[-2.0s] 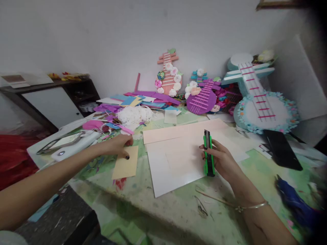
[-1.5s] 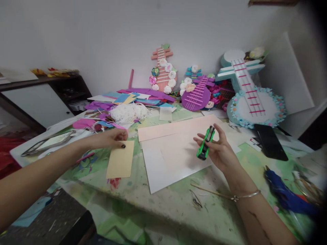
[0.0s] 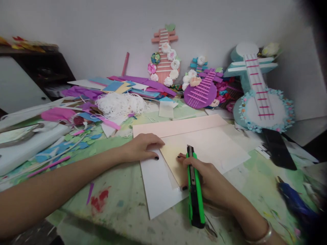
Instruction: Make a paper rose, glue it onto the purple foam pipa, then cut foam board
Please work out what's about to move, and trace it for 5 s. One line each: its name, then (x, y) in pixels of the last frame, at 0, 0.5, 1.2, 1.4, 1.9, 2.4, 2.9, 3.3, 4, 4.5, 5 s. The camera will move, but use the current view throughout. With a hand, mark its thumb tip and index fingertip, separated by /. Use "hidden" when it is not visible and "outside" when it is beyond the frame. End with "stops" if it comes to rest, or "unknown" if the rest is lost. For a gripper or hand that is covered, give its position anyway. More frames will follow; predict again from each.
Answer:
green and black utility knife: (195, 186) (193, 186) (196, 184) (201, 186) (205, 186) (206, 187) (206, 186) (206, 187) stops
left hand: (158, 156)/(163, 146) (159, 153)/(165, 148) (157, 159)/(167, 158) (157, 159)/(167, 158) (157, 158)/(167, 158) (157, 158)/(167, 157) (157, 158)/(167, 158) (157, 158)/(167, 158) (157, 158)/(167, 158) (156, 157)/(168, 145) (156, 157)/(168, 147)
right hand: (184, 186)/(182, 168) (182, 185)/(181, 167) (187, 184)/(183, 166) (195, 180)/(187, 171) (195, 174)/(192, 172) stops

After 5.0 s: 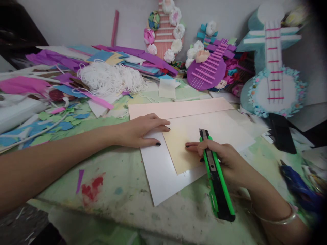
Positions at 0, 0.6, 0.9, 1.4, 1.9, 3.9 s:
pale yellow paper piece: (180, 150) (181, 150) (182, 151) (182, 151) (188, 155) (188, 153)
green and black utility knife: (216, 174) (217, 172) (217, 172) (217, 172) (239, 160) (230, 161)
left hand: (158, 141)/(171, 130) (161, 147)/(175, 137) (160, 146)/(173, 143) (163, 148)/(174, 145) (186, 163)/(188, 140) (190, 170)/(187, 141)
right hand: (202, 161)/(199, 157) (203, 161)/(200, 156) (203, 160)/(201, 156) (203, 159)/(201, 157) (215, 143)/(219, 139) (202, 150)/(210, 141)

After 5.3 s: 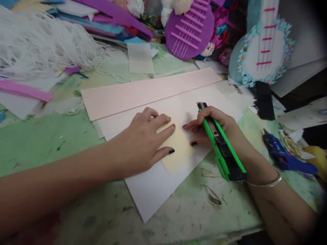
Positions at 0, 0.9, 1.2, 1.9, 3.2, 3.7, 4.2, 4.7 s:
green and black utility knife: (219, 142) (234, 142) (278, 112) (222, 103) (214, 111) (215, 113) stops
right hand: (192, 143)/(200, 125) (200, 133)/(204, 124) (255, 96)/(220, 97) (181, 105)/(182, 100) (176, 110)/(179, 105) stops

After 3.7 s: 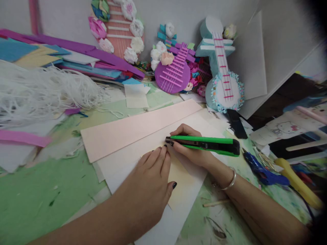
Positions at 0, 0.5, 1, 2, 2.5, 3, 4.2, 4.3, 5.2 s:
green and black utility knife: (203, 144) (203, 145) (204, 146) (207, 146) (209, 147) (209, 148) (216, 156) (215, 156) (219, 161)
right hand: (173, 143)/(174, 138) (173, 144)/(174, 139) (173, 144)/(174, 139) (176, 146)/(175, 140) (176, 148)/(176, 141) (176, 149)/(176, 143) (179, 153)/(181, 148) (180, 153)/(180, 149) (183, 156)/(183, 152)

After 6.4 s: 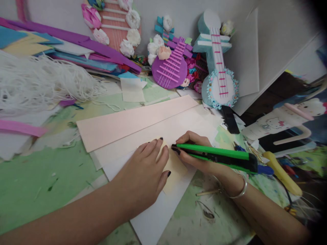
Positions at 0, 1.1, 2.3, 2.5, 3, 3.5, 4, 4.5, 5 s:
green and black utility knife: (215, 155) (220, 159) (224, 167) (228, 169) (229, 171) (231, 174) (233, 178) (237, 181) (239, 185)
left hand: (168, 170)/(169, 149) (168, 169)/(171, 152) (166, 169)/(174, 157) (165, 169)/(174, 157) (164, 169)/(174, 158) (162, 169)/(176, 159) (163, 168)/(177, 159) stops
right hand: (180, 151)/(181, 147) (183, 154)/(183, 150) (187, 160)/(186, 155) (189, 160)/(188, 156) (189, 162)/(188, 157) (189, 164)/(189, 159) (191, 166)/(191, 162) (193, 169)/(193, 164) (194, 171)/(195, 166)

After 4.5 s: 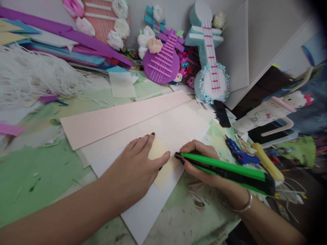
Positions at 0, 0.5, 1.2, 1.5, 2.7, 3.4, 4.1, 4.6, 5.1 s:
pale yellow paper piece: (158, 157) (159, 157) (159, 158) (159, 158) (159, 157) (159, 157) (160, 156) (163, 178) (151, 216)
green and black utility knife: (224, 170) (226, 173) (232, 181) (233, 181) (222, 173) (230, 184) (206, 129) stops
left hand: (155, 164)/(169, 154) (155, 164)/(170, 155) (155, 165)/(171, 157) (155, 165)/(171, 157) (155, 165)/(169, 155) (156, 164)/(170, 155) (157, 164)/(168, 155) (162, 181)/(165, 168) (159, 244)/(159, 208)
right hand: (184, 161)/(184, 157) (186, 164)/(186, 159) (188, 166)/(187, 162) (189, 168)/(188, 164) (183, 162)/(184, 155) (188, 166)/(188, 162) (183, 127)/(183, 124) (186, 126)/(185, 124) (186, 126)/(185, 124)

